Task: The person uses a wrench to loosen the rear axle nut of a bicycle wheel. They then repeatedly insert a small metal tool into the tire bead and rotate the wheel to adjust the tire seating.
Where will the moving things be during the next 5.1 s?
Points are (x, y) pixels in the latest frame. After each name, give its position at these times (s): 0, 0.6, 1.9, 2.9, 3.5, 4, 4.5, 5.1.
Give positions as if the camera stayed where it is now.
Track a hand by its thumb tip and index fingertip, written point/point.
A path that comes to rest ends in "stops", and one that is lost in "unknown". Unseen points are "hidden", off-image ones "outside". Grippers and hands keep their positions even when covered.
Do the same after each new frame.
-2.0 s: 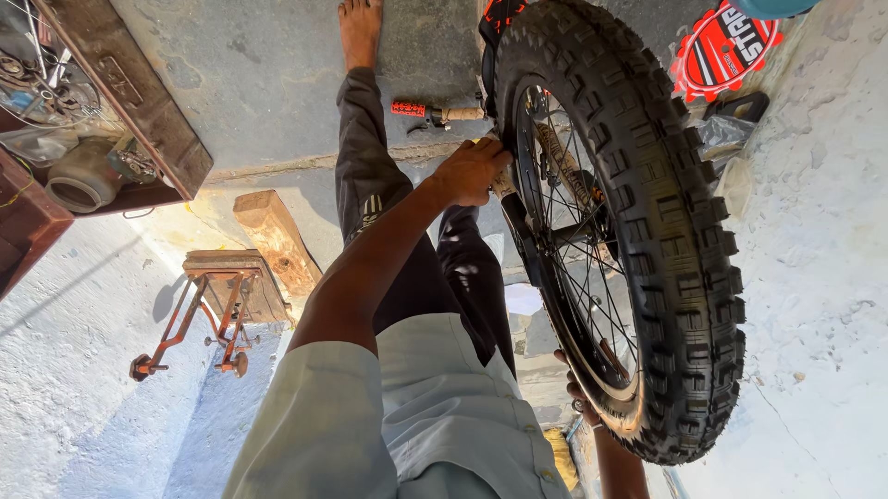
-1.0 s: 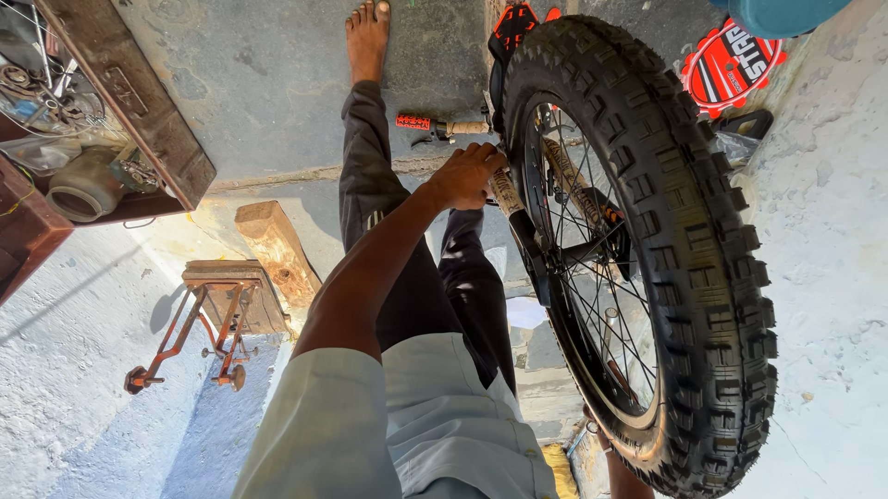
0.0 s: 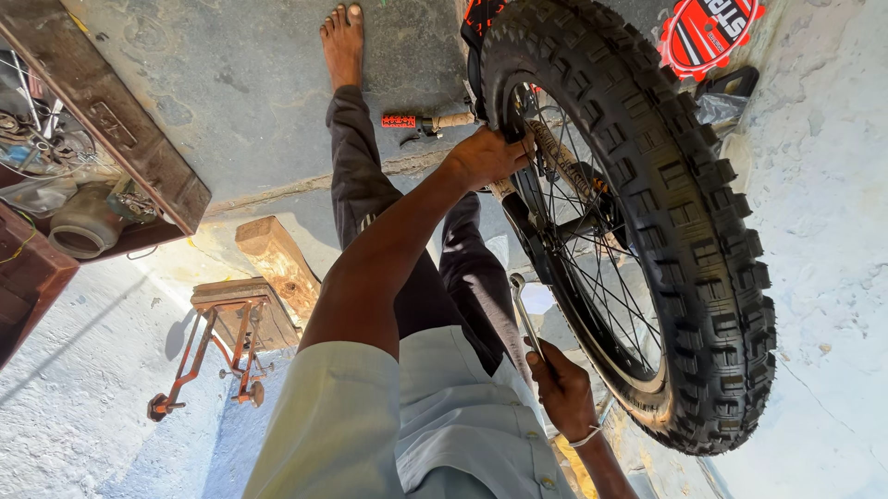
fat-tire bicycle wheel: (624, 222) (601, 246) (624, 244) (630, 252) (626, 241) (621, 252) (605, 248) (604, 253)
long steel ring wrench: (530, 326) (509, 305) (533, 294) (521, 278) (540, 297) (532, 303) (525, 299) (523, 302)
left hand: (481, 154)/(528, 150) (519, 166)/(532, 157) (509, 157)/(529, 156) (506, 149)/(538, 151) (489, 153)/(517, 152) (487, 154)/(531, 162) (509, 191)/(493, 149) (507, 194)/(505, 157)
right hand: (528, 359)/(528, 339) (508, 326)/(511, 336) (545, 319)/(513, 297) (516, 284)/(520, 281) (542, 342)/(554, 323) (534, 346)/(544, 330) (528, 340)/(539, 323) (524, 346)/(535, 329)

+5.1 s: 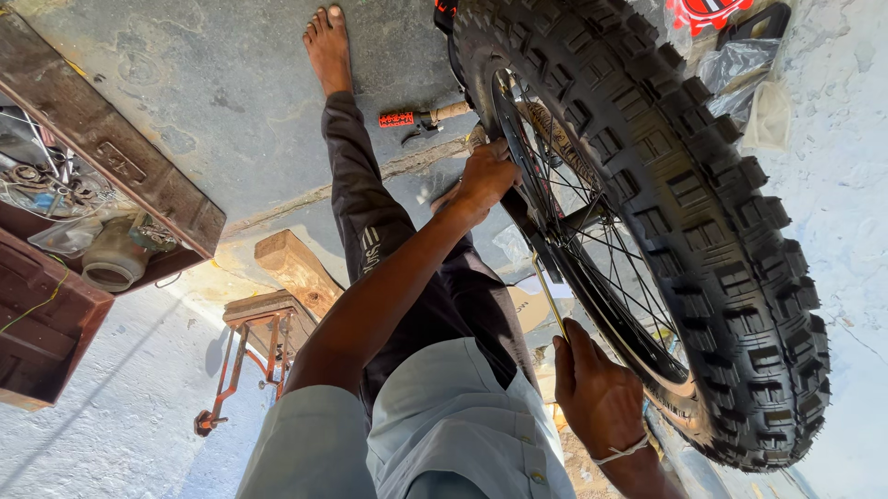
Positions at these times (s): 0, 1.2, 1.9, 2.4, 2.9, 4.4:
fat-tire bicycle wheel: (635, 222) (617, 206) (617, 211) (617, 215) (628, 212) (655, 179)
long steel ring wrench: (551, 297) (531, 279) (533, 271) (551, 290) (539, 252) (567, 261)
left hand: (516, 181)/(508, 142) (515, 169)/(517, 150) (516, 170)/(524, 147) (516, 158)/(519, 164) (522, 165)/(527, 165) (529, 143)/(536, 138)
right hand: (559, 344)/(569, 323) (537, 319)/(542, 308) (530, 286)/(539, 279) (559, 330)/(570, 320) (530, 265)/(538, 271) (575, 291)/(590, 301)

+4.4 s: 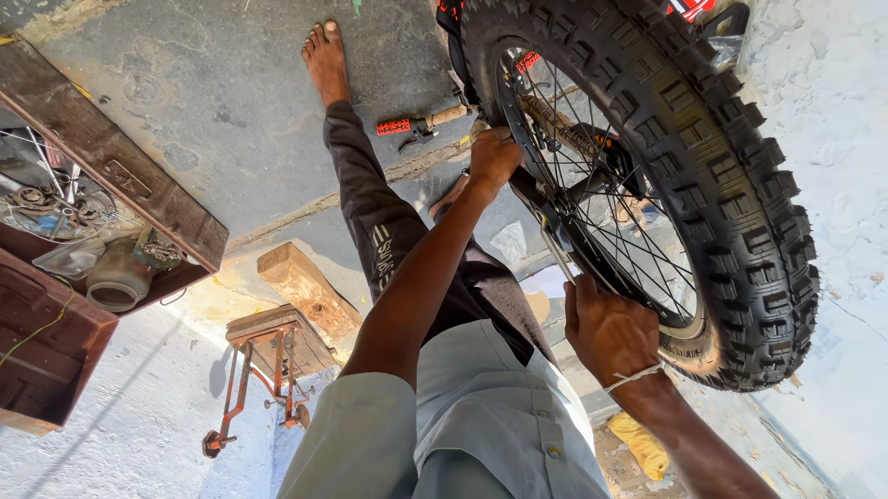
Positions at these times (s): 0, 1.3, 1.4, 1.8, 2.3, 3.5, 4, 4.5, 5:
fat-tire bicycle wheel: (635, 183) (633, 186) (634, 188) (625, 192) (615, 192) (614, 206) (610, 200) (612, 203) (604, 198)
long steel ring wrench: (558, 256) (540, 265) (554, 260) (547, 257) (527, 264) (487, 282) (528, 271) (538, 264) (479, 299)
left hand: (515, 151)/(521, 146) (511, 148)/(523, 138) (511, 151)/(519, 143) (507, 150)/(519, 146) (501, 148)/(514, 151) (499, 157)/(514, 153) (499, 162)/(509, 154) (497, 157)/(512, 155) (489, 126)/(480, 81)
right hand: (566, 285)/(581, 294) (555, 298)/(560, 294) (564, 289)/(572, 291) (552, 280)/(556, 278) (530, 303)/(541, 308) (503, 304)/(508, 301) (542, 306)/(550, 306) (539, 291)/(547, 297) (499, 327)/(508, 329)

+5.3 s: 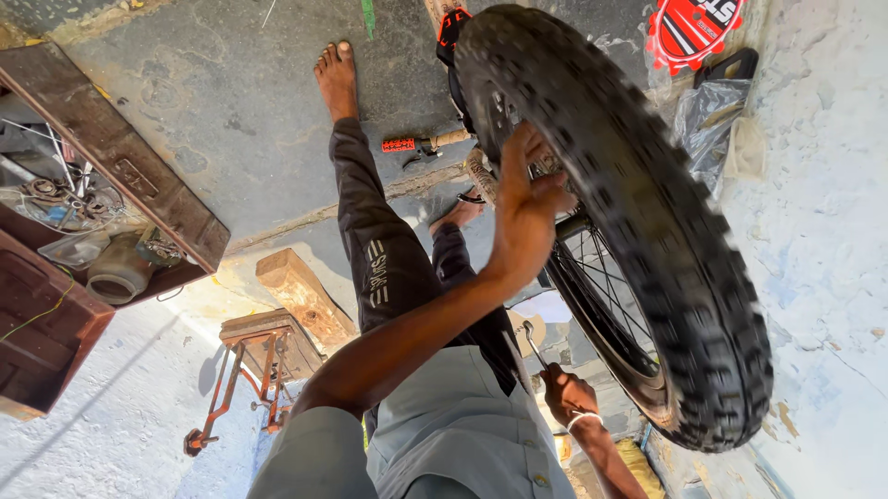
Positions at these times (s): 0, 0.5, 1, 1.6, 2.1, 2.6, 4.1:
fat-tire bicycle wheel: (613, 225) (630, 233) (630, 233) (630, 233) (635, 140) (614, 144) (596, 264)
long steel ring wrench: (537, 352) (570, 380) (655, 321) (497, 148) (515, 149) (510, 147) (778, 87)
left hand: (559, 200)/(541, 119) (512, 240)/(516, 223) (442, 199)/(438, 188) (784, 389)/(754, 331) (721, 296)/(679, 250) (673, 320)/(658, 278) (660, 315)/(569, 345)
right hand: (546, 380)/(550, 379) (569, 401)/(570, 403) (684, 334)/(688, 350) (615, 186)/(611, 165) (634, 173)/(636, 138) (612, 164)/(614, 145) (853, 127)/(849, 140)

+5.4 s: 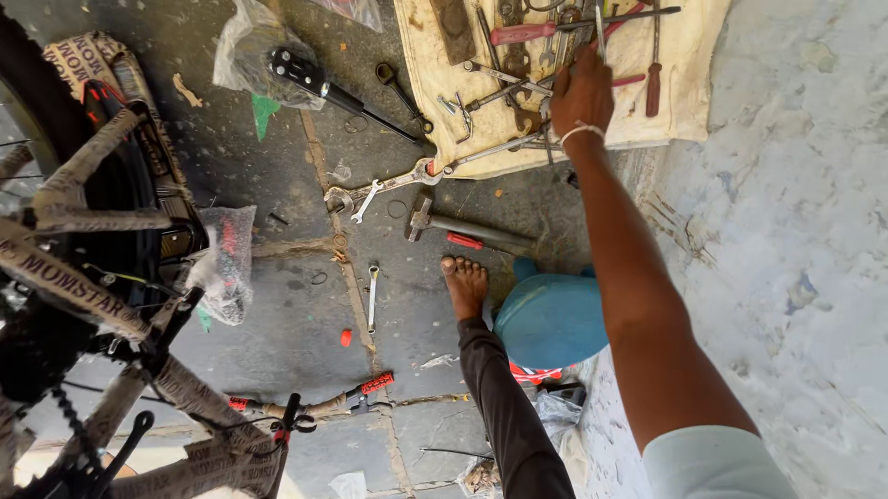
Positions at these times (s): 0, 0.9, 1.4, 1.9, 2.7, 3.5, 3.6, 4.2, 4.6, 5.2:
small round metal spoke key: hidden hidden hidden (470, 324) outside outside outside hidden hidden outside
screwdriver with faded red handle: (534, 30) (539, 55) (553, 36) stops
right hand: (567, 71)/(577, 55) (583, 87)/(596, 69) (562, 94)/(569, 83) (468, 329)/(469, 325) outside outside outside outside outside outside

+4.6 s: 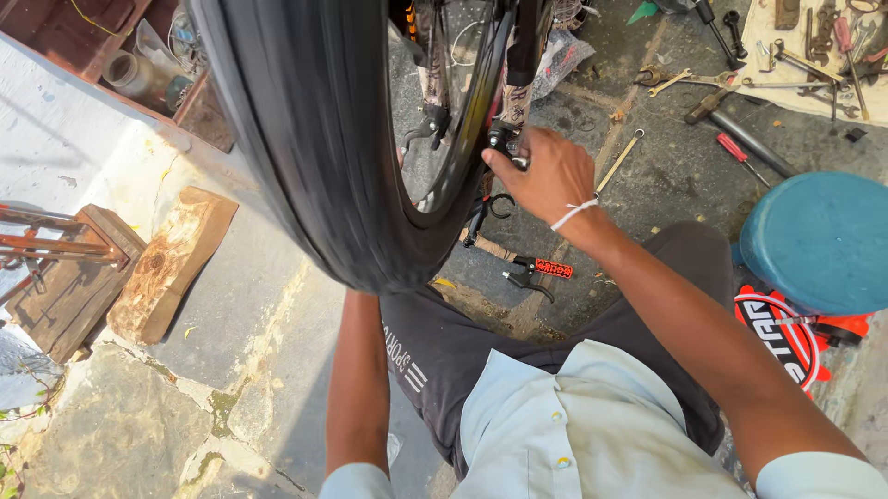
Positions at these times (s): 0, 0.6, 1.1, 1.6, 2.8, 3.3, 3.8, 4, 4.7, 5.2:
fat-tire bicycle wheel: (358, 111) (363, 125) (341, 124) (301, 169) (434, 78) (431, 63) (420, 68) (423, 67) (389, 78) (393, 80)
small round metal spoke key: hidden (480, 263) (511, 249) (516, 250) (581, 151) (607, 115) (559, 125) (552, 139) (532, 142) (523, 163)
left hand: (392, 200)/(368, 182) (413, 173)/(373, 135) (467, 132)/(426, 83) (463, 127)/(434, 78) (455, 313)/(399, 209) (458, 293)/(396, 192) (441, 298)/(396, 182) (434, 288)/(398, 181) (415, 290)/(406, 180) (414, 272)/(397, 181)
right hand: (493, 161)/(529, 163) (450, 285)/(482, 253) (473, 288)/(503, 223) (488, 250)/(523, 230) (567, 193)/(593, 138) (618, 146)/(609, 127) (549, 170)/(575, 108) (553, 172)/(554, 108) (529, 176)/(547, 133) (540, 181)/(527, 137)

